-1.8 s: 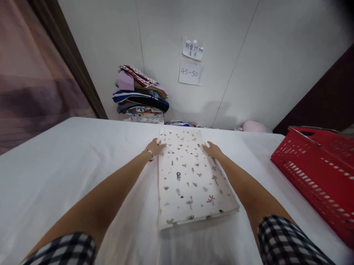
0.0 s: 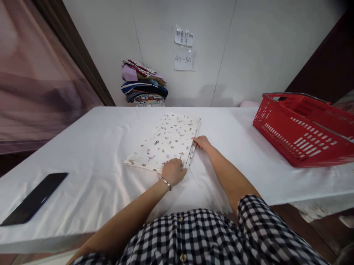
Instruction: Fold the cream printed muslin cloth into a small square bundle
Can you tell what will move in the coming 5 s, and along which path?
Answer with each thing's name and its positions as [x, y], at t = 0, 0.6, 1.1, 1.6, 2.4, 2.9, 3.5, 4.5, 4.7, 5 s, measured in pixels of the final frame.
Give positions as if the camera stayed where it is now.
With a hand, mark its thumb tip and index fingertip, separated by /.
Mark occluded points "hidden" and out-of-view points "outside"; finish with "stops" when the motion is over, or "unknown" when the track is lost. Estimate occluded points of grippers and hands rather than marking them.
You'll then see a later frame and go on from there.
right hand: [192, 139]/[194, 143] [195, 140]/[195, 143] [195, 139]/[195, 143] [195, 142]/[195, 145] [192, 136]/[194, 139] [195, 132]/[196, 132] [197, 123]/[197, 125] [198, 121]/[199, 122] [198, 120]/[199, 120] [198, 119]/[197, 119]

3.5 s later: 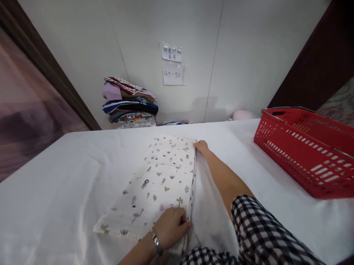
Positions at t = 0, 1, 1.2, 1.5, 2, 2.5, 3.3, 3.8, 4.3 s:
left hand: [189, 224]/[184, 228] [193, 224]/[185, 223] [190, 218]/[186, 212] [185, 213]/[183, 216] [186, 214]/[184, 216] [185, 211]/[183, 216] [185, 213]/[183, 215] [189, 211]/[180, 214] [149, 184]/[142, 174]
right hand: [194, 145]/[195, 147] [195, 142]/[197, 142] [195, 142]/[196, 140] [195, 140]/[194, 139] [193, 142]/[196, 142] [192, 144]/[193, 144] [193, 143]/[193, 142] [195, 140]/[196, 136] [178, 149]/[180, 143]

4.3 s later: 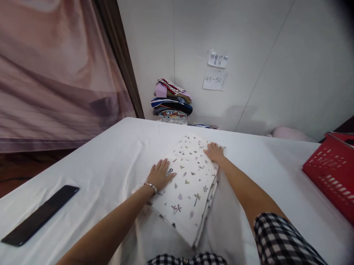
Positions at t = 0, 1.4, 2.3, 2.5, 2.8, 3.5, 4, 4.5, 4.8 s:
left hand: [174, 173]/[170, 162] [173, 175]/[168, 163] [180, 180]/[177, 168] [194, 207]/[194, 189] [193, 222]/[195, 203] [215, 232]/[209, 214] [206, 203]/[204, 199] [205, 202]/[204, 199] [213, 201]/[204, 200]
right hand: [204, 150]/[207, 145] [183, 141]/[186, 137] [204, 160]/[208, 153] [203, 171]/[205, 163] [198, 199]/[198, 185] [225, 196]/[222, 191] [219, 202]/[217, 194] [216, 195]/[216, 197] [213, 187]/[215, 192]

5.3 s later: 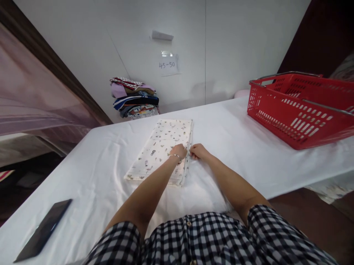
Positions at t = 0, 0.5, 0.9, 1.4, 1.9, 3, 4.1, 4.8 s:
left hand: [186, 150]/[184, 151] [192, 147]/[185, 151] [189, 152]/[185, 151] [183, 150]/[182, 149] [183, 150]/[184, 149] [191, 149]/[185, 148] [150, 137]/[148, 136] [152, 133]/[151, 135]
right hand: [190, 151]/[190, 152] [189, 152]/[188, 153] [189, 152]/[187, 151] [192, 147]/[192, 148] [187, 148]/[189, 148] [187, 146]/[189, 146] [184, 121]/[182, 120] [172, 121]/[173, 121]

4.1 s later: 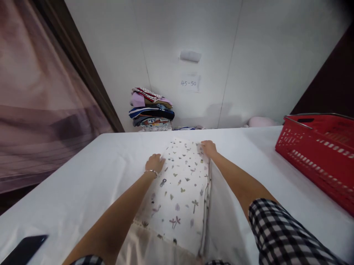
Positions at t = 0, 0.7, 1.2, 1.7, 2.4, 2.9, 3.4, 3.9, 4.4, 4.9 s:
left hand: [163, 159]/[161, 156] [165, 153]/[164, 155] [165, 152]/[164, 154] [172, 156]/[171, 151] [208, 168]/[202, 167] [204, 169]/[202, 168] [205, 171]/[205, 169] [207, 171]/[204, 167] unknown
right hand: [202, 145]/[200, 143] [188, 142]/[189, 142] [182, 140]/[183, 141] [186, 144]/[187, 141] [208, 144]/[209, 147] [207, 145]/[207, 143] [209, 147]/[209, 145] [212, 150]/[213, 153] [209, 162]/[211, 163] [207, 161]/[209, 163]

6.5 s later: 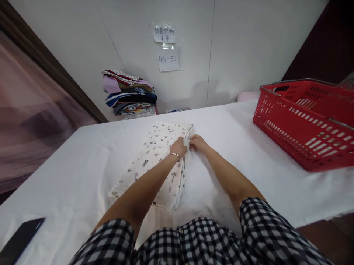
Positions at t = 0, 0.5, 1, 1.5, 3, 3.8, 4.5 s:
left hand: [184, 147]/[183, 140] [182, 143]/[184, 139] [190, 149]/[187, 144] [184, 148]/[183, 143] [171, 129]/[167, 125] [175, 126]/[173, 125] [185, 127]/[186, 128]
right hand: [188, 143]/[190, 140] [189, 143]/[193, 140] [189, 143]/[192, 141] [189, 140]/[192, 138] [193, 128]/[191, 125] stops

